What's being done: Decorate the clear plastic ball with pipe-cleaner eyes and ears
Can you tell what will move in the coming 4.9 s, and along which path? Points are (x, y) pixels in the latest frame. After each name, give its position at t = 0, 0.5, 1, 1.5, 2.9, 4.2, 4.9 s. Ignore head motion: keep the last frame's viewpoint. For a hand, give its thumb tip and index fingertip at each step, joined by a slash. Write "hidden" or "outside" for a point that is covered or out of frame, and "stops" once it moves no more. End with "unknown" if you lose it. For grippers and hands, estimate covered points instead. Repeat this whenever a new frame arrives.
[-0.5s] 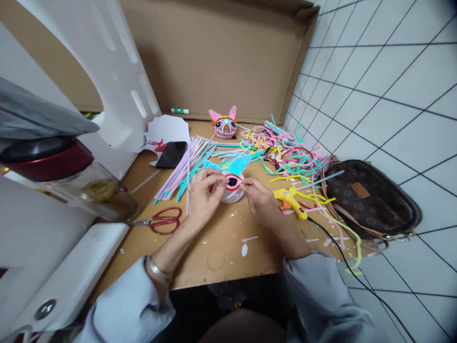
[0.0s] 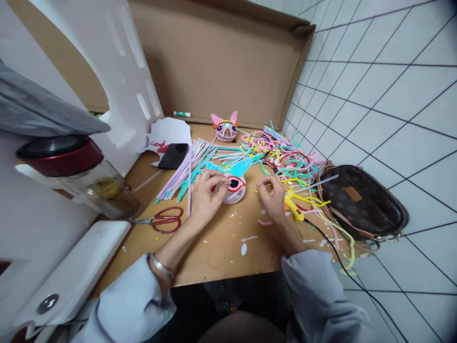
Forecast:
left hand: (225, 184)/(229, 184) (226, 183)/(228, 183) (225, 183)/(228, 183) (225, 183)/(227, 183) (227, 185)/(228, 183) (231, 194)/(232, 179) (233, 193)/(231, 177)
right hand: (259, 184)/(259, 186) (245, 193)/(240, 198) (241, 193)/(233, 196) (238, 194)/(230, 195) (240, 194)/(237, 183) stops

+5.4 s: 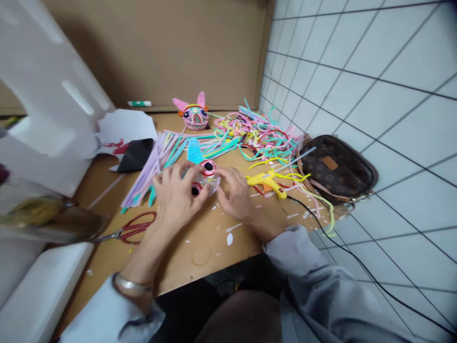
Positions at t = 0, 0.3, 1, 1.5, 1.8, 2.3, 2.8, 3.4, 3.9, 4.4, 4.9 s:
clear plastic ball with pipe-cleaner eyes and blue ears: (204, 179) (203, 179) (200, 179) (200, 179) (199, 179) (201, 179) (201, 180) (198, 180) (198, 185) stops
yellow hot glue gun: (268, 181) (265, 181) (266, 179) (265, 174) (269, 175) (280, 175) (275, 179) (274, 178) (285, 177) (305, 175) (316, 179)
short red pipe cleaner: (257, 191) (257, 191) (260, 191) (258, 192) (259, 192) (270, 188) (266, 194) (262, 190) (268, 191) (247, 175) (291, 198)
yellow pipe cleaner: (290, 176) (290, 176) (290, 176) (290, 176) (290, 176) (290, 176) (290, 176) (290, 176) (290, 176) (290, 176) (277, 164)
left hand: (210, 184)/(206, 170) (209, 184)/(203, 172) (206, 183)/(196, 174) (206, 182)/(197, 173) (206, 182)/(196, 173) (206, 183)/(196, 173) (206, 184)/(197, 173) (204, 182)/(197, 174) (223, 186)/(215, 181) (268, 181)/(258, 187) (280, 159)/(276, 162)
right hand: (217, 185)/(211, 175) (262, 187)/(270, 186) (262, 186)/(275, 184) (260, 188)/(274, 184) (262, 190)/(277, 190) (272, 190)/(283, 187) (267, 193)/(282, 192) (268, 192)/(280, 194) (279, 194)/(289, 195) (295, 192)/(309, 194) (306, 195)/(321, 200)

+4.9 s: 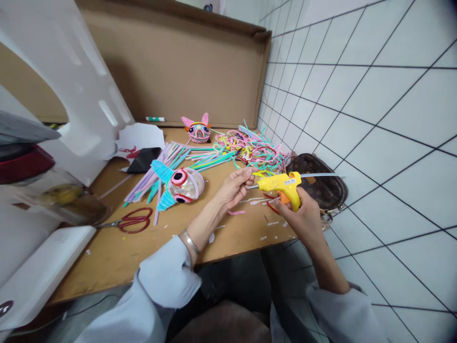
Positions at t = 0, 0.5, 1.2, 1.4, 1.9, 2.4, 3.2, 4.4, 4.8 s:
yellow hot glue gun: (282, 185) (292, 181) (227, 159) (226, 168) (222, 174) stops
yellow pipe cleaner: (260, 174) (273, 186) stops
left hand: (255, 167)/(254, 171) (239, 202)/(249, 195) (174, 186)/(174, 179) (179, 182)/(179, 179) (179, 178)/(180, 180) (182, 182)/(179, 179) (182, 177)/(181, 179) stops
right hand: (276, 199)/(289, 204) (274, 194)/(290, 194) (217, 170)/(229, 167) (217, 178)/(228, 176) (218, 182)/(225, 178) (219, 183)/(225, 176) (220, 183)/(225, 178) (225, 184)/(223, 180) (222, 181)/(225, 178)

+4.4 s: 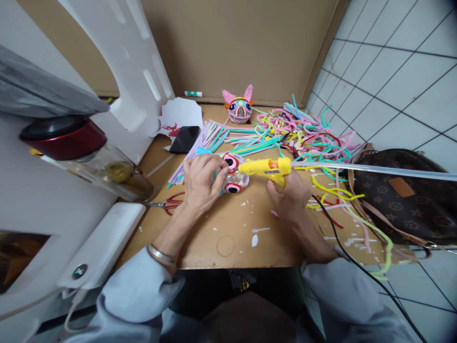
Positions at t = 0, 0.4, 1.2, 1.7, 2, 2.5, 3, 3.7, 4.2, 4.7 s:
clear plastic ball with pipe-cleaner eyes and blue ears: (234, 172) (235, 173) (235, 173) (234, 177) (235, 177) (234, 177) (233, 177) (233, 177) (237, 175) (248, 175)
yellow hot glue gun: (268, 168) (272, 166) (312, 196) (321, 203) stops
left hand: (227, 168)/(226, 169) (227, 169)/(227, 169) (229, 178)/(230, 175) (230, 180)/(227, 173) (232, 179)/(228, 174) (229, 173)/(227, 172) stops
right hand: (275, 181)/(273, 176) (271, 177)/(275, 173) (295, 191)/(301, 183) (237, 166)/(237, 159) (237, 173)/(238, 161) (228, 175)/(236, 162) (230, 176)/(235, 162) (238, 172)/(238, 162) (243, 168)/(244, 162) (257, 163)/(262, 166)

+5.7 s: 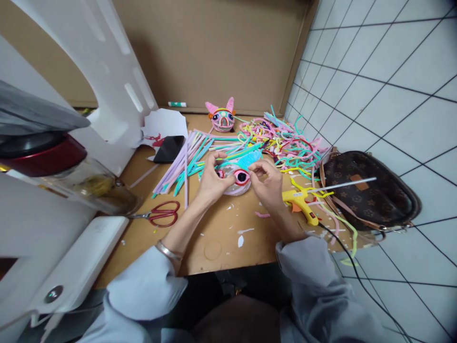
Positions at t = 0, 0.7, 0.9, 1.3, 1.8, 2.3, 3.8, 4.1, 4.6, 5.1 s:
left hand: (231, 177)/(225, 158) (233, 178)/(226, 158) (232, 177)/(226, 158) (232, 177)/(226, 157) (233, 177)/(226, 158) (233, 178)/(226, 159) (221, 182)/(222, 161) (229, 182)/(224, 163) stops
right hand: (251, 170)/(247, 173) (253, 181)/(244, 180) (249, 183)/(242, 182) (243, 213)/(237, 216) (247, 237)/(243, 240) (243, 177)/(248, 170) (243, 178)/(240, 174) (243, 179)/(242, 175) (248, 182)/(244, 179) (247, 184)/(243, 179)

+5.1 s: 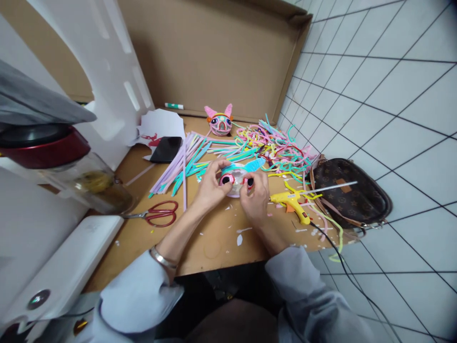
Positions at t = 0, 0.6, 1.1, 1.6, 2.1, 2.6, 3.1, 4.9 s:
clear plastic ball with pipe-cleaner eyes and blue ears: (236, 184) (234, 184) (235, 184) (235, 183) (233, 184) (233, 183) (233, 184) (226, 167)
left hand: (230, 185)/(230, 167) (236, 181)/(227, 165) (238, 182)/(226, 164) (233, 182)/(224, 163) (231, 181)/(224, 163) (232, 182)/(224, 163) (232, 183)/(224, 164) (221, 175)/(220, 153)
right hand: (246, 184)/(244, 180) (243, 183)/(248, 172) (243, 183)/(246, 172) (256, 180)/(255, 178) (262, 178)/(262, 195) (261, 181)/(254, 178) (252, 184)/(247, 176) (226, 171)/(235, 159)

